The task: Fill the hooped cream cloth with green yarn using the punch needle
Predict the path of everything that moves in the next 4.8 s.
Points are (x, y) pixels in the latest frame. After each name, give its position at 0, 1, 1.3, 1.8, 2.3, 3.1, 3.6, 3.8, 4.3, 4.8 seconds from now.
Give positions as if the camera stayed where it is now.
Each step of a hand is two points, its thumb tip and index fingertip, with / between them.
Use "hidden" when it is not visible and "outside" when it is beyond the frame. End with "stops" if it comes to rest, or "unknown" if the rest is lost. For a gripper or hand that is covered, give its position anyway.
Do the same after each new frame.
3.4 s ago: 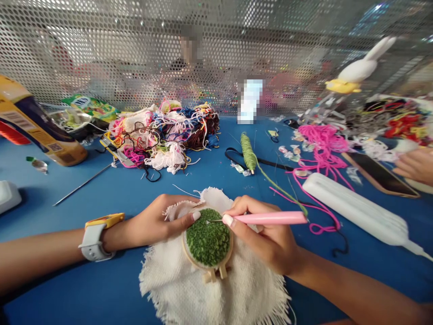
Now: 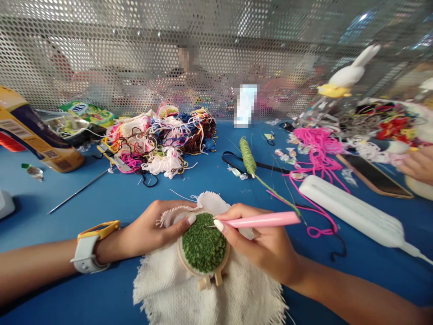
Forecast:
pink punch needle: (260, 221) (261, 238) (270, 231) (264, 232) (264, 227) (266, 229) (239, 249) (252, 232) (265, 220) (266, 232)
right hand: (222, 224)/(216, 227) (219, 230)/(218, 236) (222, 225)/(224, 233) (221, 226)/(221, 233) (221, 223)/(222, 232) (222, 223)/(225, 235) (210, 238)/(202, 238) (213, 230)/(210, 232) (222, 226)/(223, 221) (224, 228)/(220, 229)

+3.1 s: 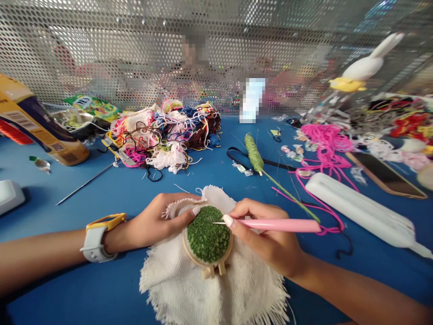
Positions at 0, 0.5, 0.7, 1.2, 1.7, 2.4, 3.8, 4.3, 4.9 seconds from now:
pink punch needle: (273, 225) (244, 244) (258, 227) (272, 216) (272, 228) (269, 225) (273, 227) (279, 226) (244, 230)
right hand: (227, 218)/(231, 229) (215, 232)/(207, 232) (218, 225)/(215, 227) (227, 221)/(228, 216) (229, 223)/(226, 224) (228, 221)/(223, 222) (229, 218)/(232, 222) (234, 215)/(239, 221) (215, 224)/(217, 229)

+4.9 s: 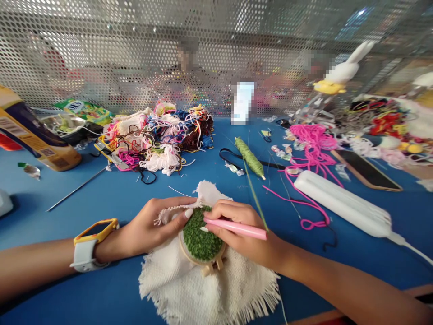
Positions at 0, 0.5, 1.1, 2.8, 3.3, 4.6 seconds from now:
pink punch needle: (235, 227) (247, 216) (231, 228) (239, 225) (236, 226) (233, 233)
cream cloth in embroidery hoop: (204, 241) (203, 233) (195, 238) (194, 242) (194, 244) (193, 247)
left hand: (191, 214)/(199, 202) (192, 209)/(198, 197) (197, 216)/(198, 206) (184, 208)/(184, 199) (182, 204)/(184, 203) (182, 226)/(187, 207)
right hand: (208, 224)/(209, 228) (215, 214)/(214, 218) (208, 223)/(205, 227) (209, 223)/(206, 223) (206, 225)/(202, 225) (205, 232)/(201, 234)

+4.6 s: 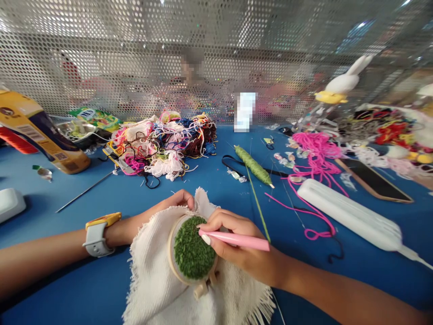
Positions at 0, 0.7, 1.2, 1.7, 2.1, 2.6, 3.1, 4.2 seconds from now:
pink punch needle: (234, 239) (241, 240) (247, 236) (252, 232) (256, 228) (255, 228) (259, 226) (259, 244)
left hand: (184, 230)/(190, 212) (186, 236)/(186, 216) (182, 243)/(186, 217) (187, 223)/(193, 211) (183, 201)/(197, 198) (194, 225)/(201, 204) (189, 219)/(202, 208) (185, 219)/(195, 214)
right hand: (206, 237)/(202, 239) (211, 236)/(208, 238) (216, 232)/(214, 235) (218, 227)/(217, 232) (222, 224)/(221, 230) (221, 224)/(217, 226) (222, 221)/(222, 229) (215, 233)/(214, 241)

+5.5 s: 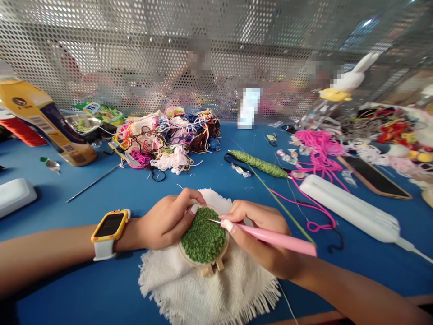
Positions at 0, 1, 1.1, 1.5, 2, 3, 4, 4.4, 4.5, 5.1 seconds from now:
pink punch needle: (268, 237) (238, 250) (235, 244) (264, 234) (268, 234) (279, 247) (255, 240) (274, 234) (283, 229) (271, 232)
right hand: (229, 222)/(231, 234) (212, 234)/(209, 240) (212, 228)/(208, 233) (224, 226)/(217, 228) (228, 226)/(222, 231) (231, 225)/(241, 246) (219, 235)/(210, 234) (230, 227)/(229, 236) (231, 226)/(230, 234) (228, 229)/(224, 234)

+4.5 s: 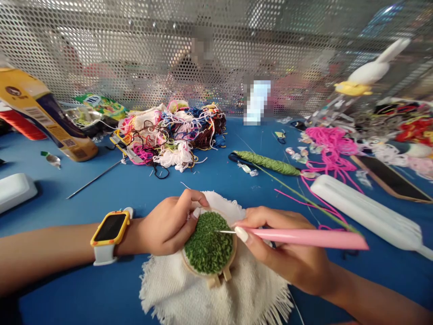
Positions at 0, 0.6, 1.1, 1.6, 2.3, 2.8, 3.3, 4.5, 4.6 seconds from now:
pink punch needle: (300, 237) (285, 239) (245, 274) (295, 253) (258, 275) (286, 238) (265, 265) (253, 228) (256, 225)
cream cloth in embroidery hoop: (209, 249) (209, 249) (207, 251) (209, 251) (209, 252) (212, 252) (210, 252) (210, 238) (210, 238)
left hand: (197, 217)/(207, 210) (197, 217)/(209, 210) (195, 220)/(210, 213) (197, 219)/(209, 212) (197, 221)/(211, 214) (199, 218)/(210, 211) (199, 219)/(210, 211) (204, 210)/(203, 195) (204, 210)/(203, 195)
right hand: (240, 230)/(239, 239) (236, 233)/(232, 239) (214, 244)/(214, 250) (238, 235)/(251, 249) (216, 243)/(214, 249) (233, 226)/(245, 241) (223, 238)/(226, 250) (225, 219)/(221, 221) (225, 217)/(221, 219)

